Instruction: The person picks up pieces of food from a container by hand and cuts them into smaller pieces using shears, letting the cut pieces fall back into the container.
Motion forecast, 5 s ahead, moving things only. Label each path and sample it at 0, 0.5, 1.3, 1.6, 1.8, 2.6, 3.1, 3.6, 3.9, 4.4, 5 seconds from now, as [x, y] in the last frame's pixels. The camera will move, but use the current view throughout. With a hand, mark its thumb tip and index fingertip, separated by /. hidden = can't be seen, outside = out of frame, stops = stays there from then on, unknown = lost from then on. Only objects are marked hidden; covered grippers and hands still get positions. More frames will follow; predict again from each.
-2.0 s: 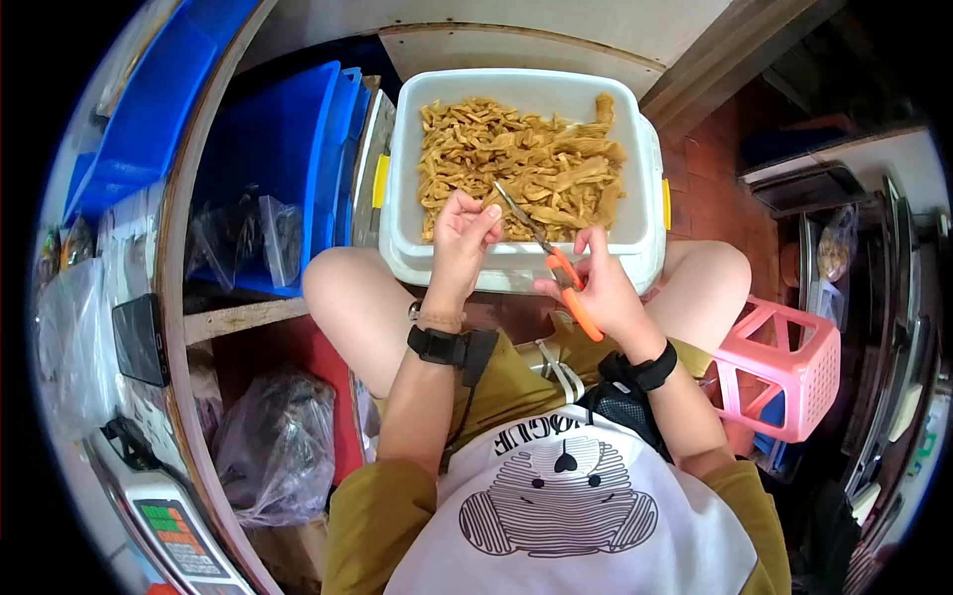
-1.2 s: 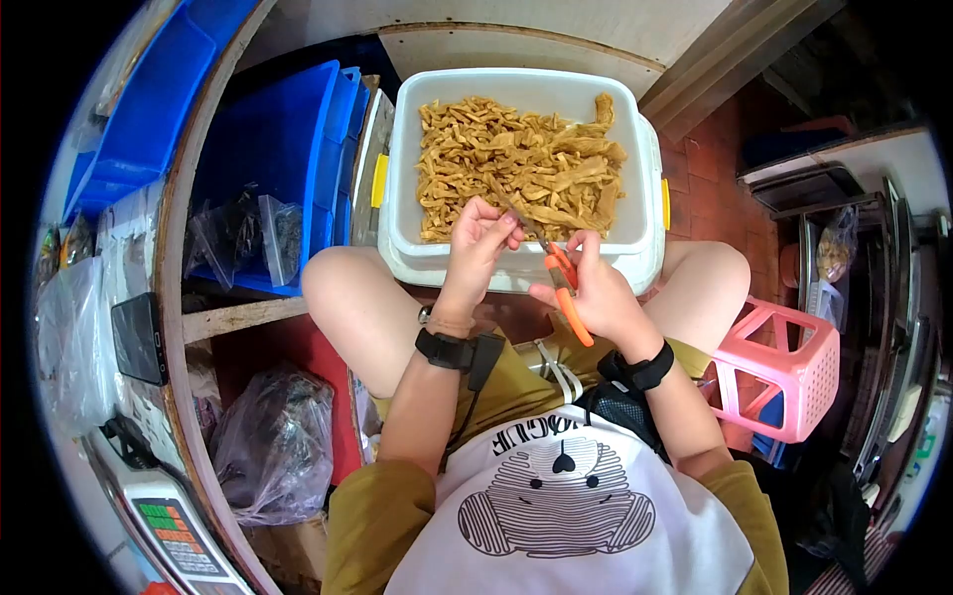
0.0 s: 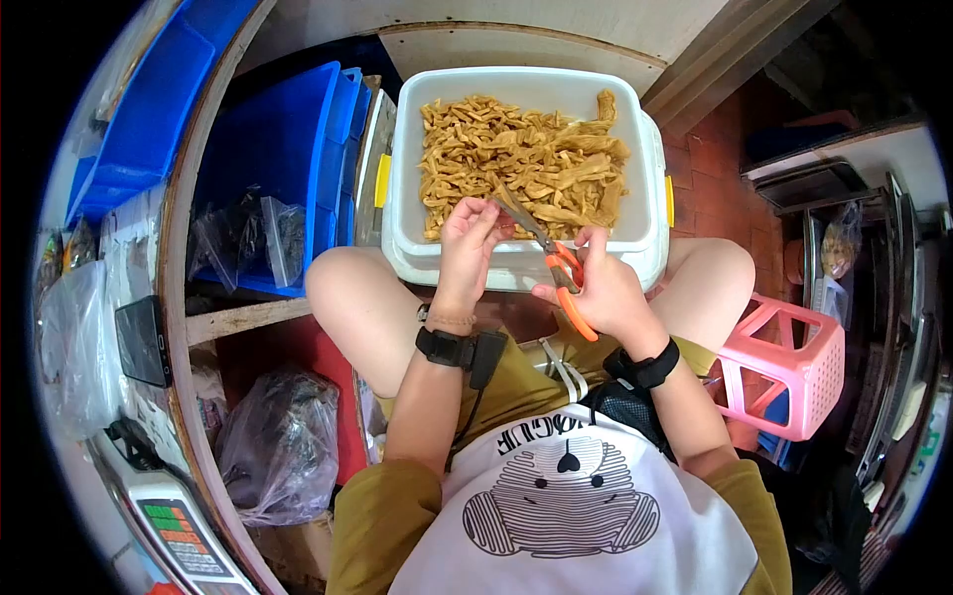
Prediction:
orange-handled shears: [551, 253] [550, 253] [555, 257] [551, 258] [547, 261] [556, 254] [641, 225] [641, 214] stops
left hand: [490, 201]/[489, 203] [501, 206]/[501, 208] [515, 209]/[514, 213] [505, 206]/[506, 209] [494, 203]/[497, 206] [513, 210]/[512, 210] [445, 382]/[531, 307] outside outside [625, 583]/[656, 552] [676, 419]/[665, 381]
right hand: [537, 286]/[584, 243] [534, 285]/[580, 246] [536, 284]/[580, 251] [537, 285]/[580, 252] [532, 286]/[576, 254] [544, 272]/[586, 247] [620, 220]/[650, 222] [625, 215]/[649, 217] stops

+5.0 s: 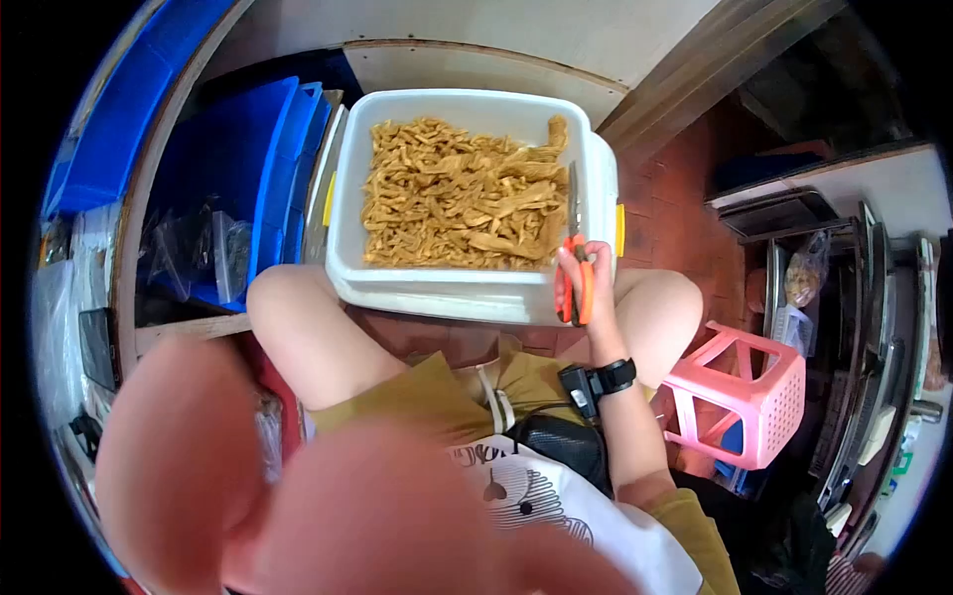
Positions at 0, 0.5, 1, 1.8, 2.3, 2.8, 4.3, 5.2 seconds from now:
orange-handled shears: [575, 245] [575, 243] [574, 244] [574, 243] [574, 242] [577, 242] [556, 251] [526, 265]
long tan food strip: hidden hidden hidden [445, 164] [425, 162] [380, 182] [458, 248] [441, 246]
left hand: [285, 531]/[324, 495] [122, 540]/[127, 528] unknown
right hand: [556, 243]/[584, 245] [556, 245]/[582, 248] [558, 244]/[581, 248] [559, 243]/[580, 247] [560, 241]/[580, 247] [562, 241]/[578, 247] [538, 258]/[536, 248] [511, 286]/[500, 254]

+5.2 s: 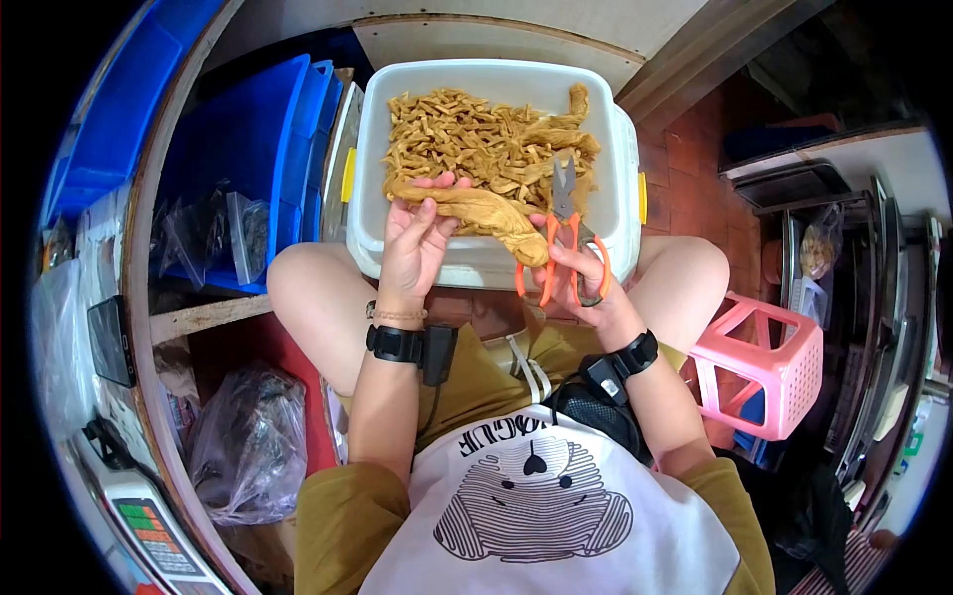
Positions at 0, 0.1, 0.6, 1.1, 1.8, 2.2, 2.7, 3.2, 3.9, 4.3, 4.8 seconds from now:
orange-handled shears: [563, 228] [565, 228] [573, 227] [562, 226] [543, 225] [600, 227] [522, 292] [548, 233] [520, 250] [519, 265] [523, 268]
long tan food strip: [476, 210] [477, 209] [485, 225] [481, 226] [441, 273] [515, 261] [511, 262] [458, 258] [455, 243] stops
left hand: [429, 197]/[430, 177] [425, 195]/[424, 176] [435, 204]/[445, 184] [429, 194]/[436, 180] [384, 234]/[406, 217] [474, 317]/[499, 282] [511, 247]/[510, 236] [455, 214]/[471, 207] [454, 211]/[451, 204] [465, 239]/[463, 219] [471, 235]/[470, 231]
right hand: [550, 248]/[535, 218] [550, 249]/[538, 217] [565, 234]/[548, 216] [555, 250]/[543, 228] [525, 279]/[540, 225] [567, 237]/[605, 204] [548, 279]/[537, 259] [569, 252]/[598, 223] [516, 292]/[551, 232] [512, 307]/[538, 245] [514, 311]/[546, 257]

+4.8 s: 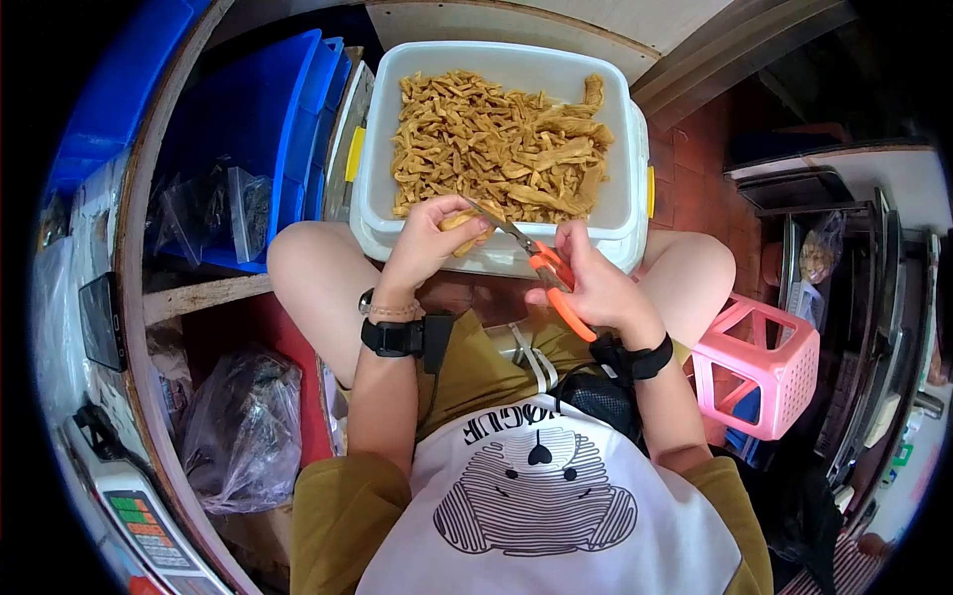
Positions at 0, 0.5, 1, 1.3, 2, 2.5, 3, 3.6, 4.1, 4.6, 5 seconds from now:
orange-handled shears: [538, 254] [541, 248] [541, 244] [542, 240] [537, 239] [537, 243] [534, 241] [547, 237] [540, 242] stops
long tan food strip: [463, 226] [466, 214] [474, 210] [473, 202] [458, 195] [473, 205] [462, 195] [473, 200] [466, 189] [470, 197] [477, 207]
left hand: [486, 218]/[485, 213] [484, 200]/[485, 195] [498, 205]/[491, 202] [496, 197]/[489, 195] [477, 183]/[479, 176] [499, 200]/[494, 199] [485, 186]/[482, 185] [495, 196]/[488, 195] [474, 186]/[477, 181] [488, 193]/[484, 191] [496, 204]/[494, 197]
right hand: [528, 297]/[561, 244] [531, 287]/[567, 242] [523, 276]/[561, 240] [528, 266]/[567, 235] [532, 273]/[570, 229] [521, 269]/[557, 230] [527, 266]/[568, 237] [533, 254]/[579, 233] [535, 274]/[569, 237] [530, 278]/[568, 232] [522, 272]/[561, 226]

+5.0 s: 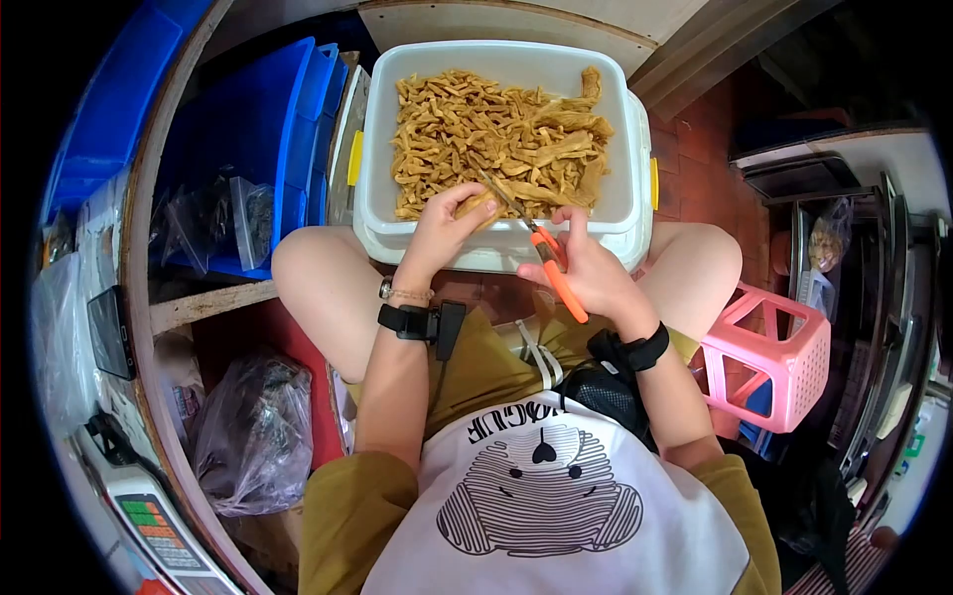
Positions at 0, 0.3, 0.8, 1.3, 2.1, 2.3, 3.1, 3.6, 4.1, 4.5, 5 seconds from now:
orange-handled shears: [538, 237] [550, 238] [547, 237] [560, 233] [547, 240] [542, 240] [542, 243] [548, 242] [541, 241] [547, 232] [541, 239]
left hand: [494, 202]/[492, 195] [488, 196]/[489, 190] [503, 215]/[496, 210] [491, 197]/[487, 189] [492, 196]/[488, 190] [498, 206]/[494, 201] [500, 212]/[494, 210] [497, 208]/[490, 203] [500, 213]/[493, 207] [486, 194]/[486, 190] [478, 189]/[481, 183]
right hand: [522, 269]/[561, 221] [539, 267]/[582, 226] [544, 272]/[583, 228] [549, 266]/[598, 226] [542, 276]/[576, 229] [537, 278]/[567, 232] [532, 276]/[568, 234] [541, 277]/[582, 229] [536, 270]/[569, 229] stops

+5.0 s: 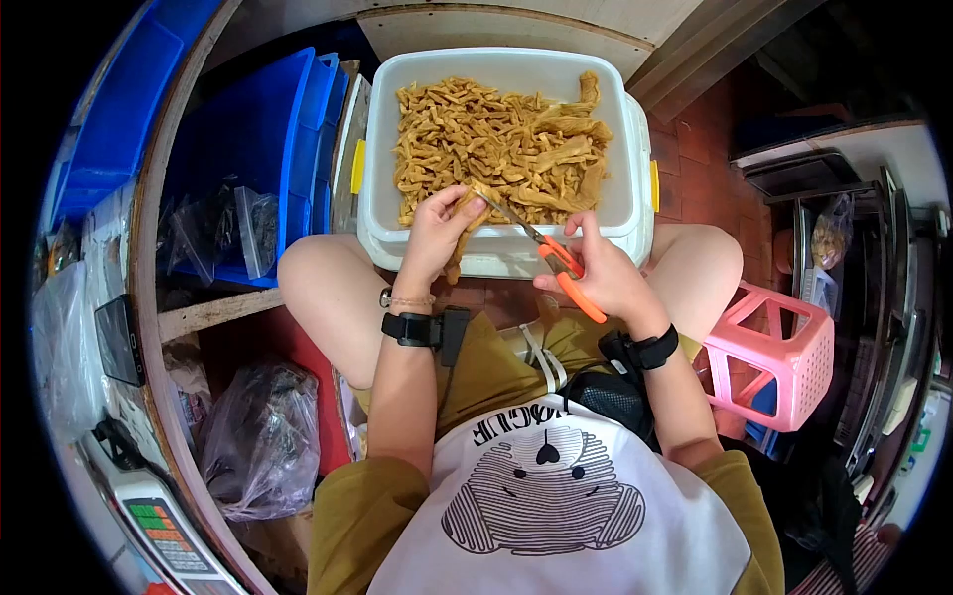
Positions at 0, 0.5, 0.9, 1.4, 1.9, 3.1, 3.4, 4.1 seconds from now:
long tan food strip: [466, 210] [460, 217] [435, 185] [475, 203] [472, 192] [467, 184] [474, 187] [484, 198]
left hand: [479, 197]/[482, 190] [459, 189]/[476, 187] [453, 186]/[441, 173] [492, 200]/[490, 196] [487, 190]/[492, 193] [469, 184]/[476, 176] [479, 189]/[487, 186] [493, 205]/[492, 206]
right hand: [541, 278]/[574, 233] [530, 277]/[578, 224] [526, 282]/[569, 227] [526, 275]/[554, 228] [513, 271]/[553, 230] [537, 275]/[567, 230] [523, 273]/[558, 230] [513, 273]/[552, 232]

